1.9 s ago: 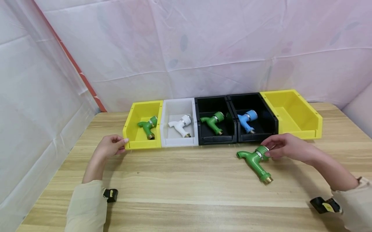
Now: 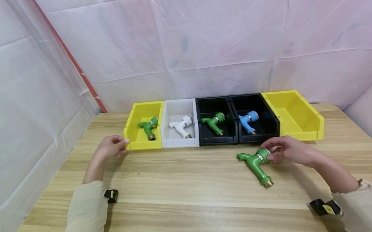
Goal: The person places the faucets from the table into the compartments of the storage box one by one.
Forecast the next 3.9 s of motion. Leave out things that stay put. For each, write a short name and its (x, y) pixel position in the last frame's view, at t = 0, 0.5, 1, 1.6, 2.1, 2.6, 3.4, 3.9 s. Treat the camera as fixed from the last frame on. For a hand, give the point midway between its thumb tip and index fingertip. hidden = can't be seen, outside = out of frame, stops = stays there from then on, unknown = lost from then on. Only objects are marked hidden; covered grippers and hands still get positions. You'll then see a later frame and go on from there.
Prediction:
green plastic faucet with brass tip: (256, 164) (257, 164) (256, 163) (256, 163) (258, 161) (264, 156) (283, 144) (293, 137)
right hand: (272, 154) (274, 153) (274, 153) (274, 152) (277, 150) (285, 146) (307, 135) (317, 127)

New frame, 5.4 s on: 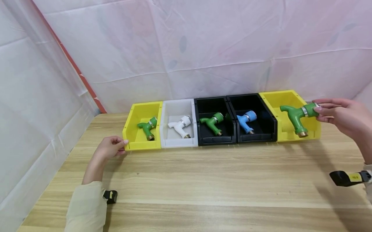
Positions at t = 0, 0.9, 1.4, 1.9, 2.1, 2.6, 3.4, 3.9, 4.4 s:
green plastic faucet with brass tip: hidden (287, 112) (285, 112) (284, 113) (284, 114) (283, 115) (283, 115) (283, 116) (285, 119)

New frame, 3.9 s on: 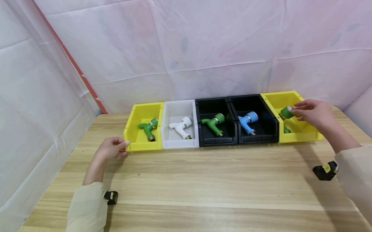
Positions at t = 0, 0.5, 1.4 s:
right hand: (301, 108) (305, 109) (313, 115)

